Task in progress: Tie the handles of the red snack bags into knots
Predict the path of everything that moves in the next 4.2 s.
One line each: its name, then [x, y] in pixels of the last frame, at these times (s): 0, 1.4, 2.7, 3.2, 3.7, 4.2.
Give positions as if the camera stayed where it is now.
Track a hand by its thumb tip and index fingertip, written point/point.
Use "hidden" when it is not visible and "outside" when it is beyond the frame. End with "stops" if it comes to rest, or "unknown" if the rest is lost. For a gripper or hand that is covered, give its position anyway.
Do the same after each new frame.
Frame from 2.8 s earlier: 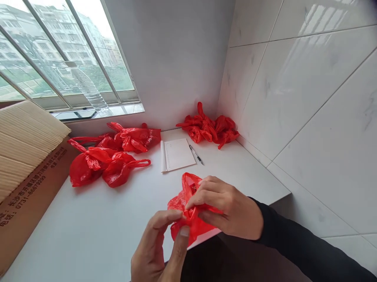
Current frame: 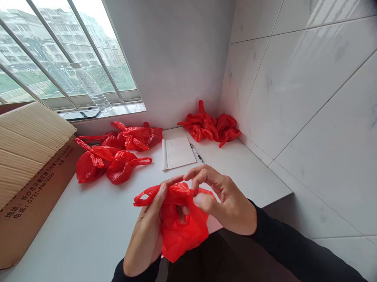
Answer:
red plastic snack bag: [183, 226] [189, 215] [191, 224] [174, 216] [163, 189] [132, 168]
left hand: [171, 187]/[181, 185] [171, 205]/[178, 208] [161, 213]/[168, 194] [150, 211]/[128, 200] [153, 196]/[161, 181] [148, 174]/[145, 165]
right hand: [196, 201]/[195, 200] [191, 183]/[191, 183] [189, 185]/[193, 194] [194, 197]/[196, 203] [209, 187]/[206, 193] [204, 189]/[204, 195]

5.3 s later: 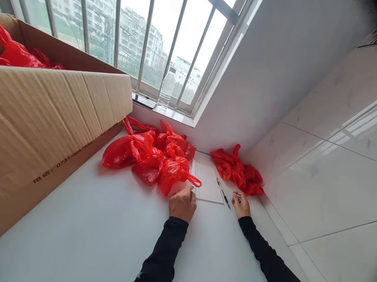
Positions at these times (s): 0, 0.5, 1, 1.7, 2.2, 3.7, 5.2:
red plastic snack bag: hidden hidden [242, 187] [214, 197] [213, 197] [218, 200] [219, 199]
left hand: [189, 192]/[193, 189] [189, 191]/[192, 188] [190, 193]/[193, 189] [214, 189]/[204, 184] [206, 183]/[201, 183] [212, 193]/[208, 193] [210, 195]/[206, 198]

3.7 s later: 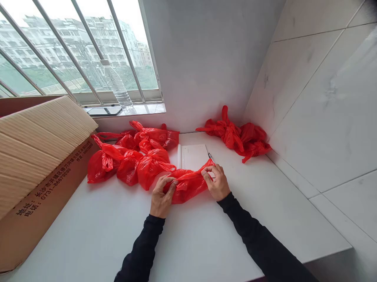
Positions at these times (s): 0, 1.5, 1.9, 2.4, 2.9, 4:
red plastic snack bag: [187, 186] [177, 189] [180, 187] [184, 184] [184, 186] [183, 188]
left hand: [177, 181]/[177, 182] [163, 189]/[166, 191] [164, 184]/[169, 187] [167, 184]/[170, 182] [169, 183]/[170, 176] [172, 183]/[171, 176]
right hand: [203, 172]/[203, 174] [188, 188]/[185, 177] [188, 189]/[187, 195] [195, 185]/[197, 172] [199, 185]/[199, 175] [196, 186]/[194, 181]

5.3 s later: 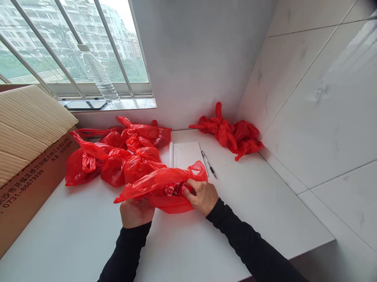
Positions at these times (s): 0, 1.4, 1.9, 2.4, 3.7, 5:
red plastic snack bag: [168, 190] [162, 193] [161, 193] [168, 189] [190, 179] [174, 180]
left hand: [137, 184]/[141, 181] [145, 191]/[141, 192] [146, 190]/[143, 191] [138, 172]/[131, 169] [202, 167]/[202, 150] [171, 164]/[173, 163]
right hand: [185, 188]/[184, 189] [180, 203]/[165, 188] [181, 198]/[169, 190] [187, 166]/[192, 154] [192, 164]/[180, 144] [176, 147]/[171, 145]

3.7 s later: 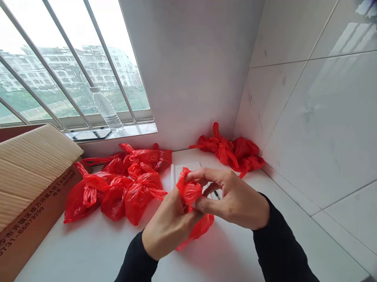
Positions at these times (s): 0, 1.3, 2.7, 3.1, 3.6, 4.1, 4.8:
red plastic snack bag: [196, 219] [180, 218] [178, 223] [177, 213] [179, 212] [176, 220] [172, 186]
left hand: [207, 203]/[205, 182] [176, 198]/[178, 198] [160, 192]/[171, 182] [163, 193]/[173, 176] [164, 189]/[171, 176] [167, 195]/[179, 177] unknown
right hand: [197, 202]/[184, 182] [181, 182]/[176, 177] [177, 183]/[179, 185] [177, 188]/[181, 178] [175, 186]/[175, 183] [183, 174]/[184, 185] [208, 155]/[215, 168]

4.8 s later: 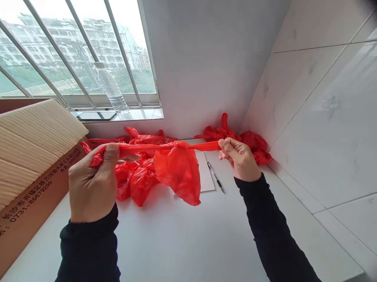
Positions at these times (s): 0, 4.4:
red plastic snack bag: [179, 170] [112, 142]
right hand: [220, 141]/[225, 155] [212, 154]/[216, 154]

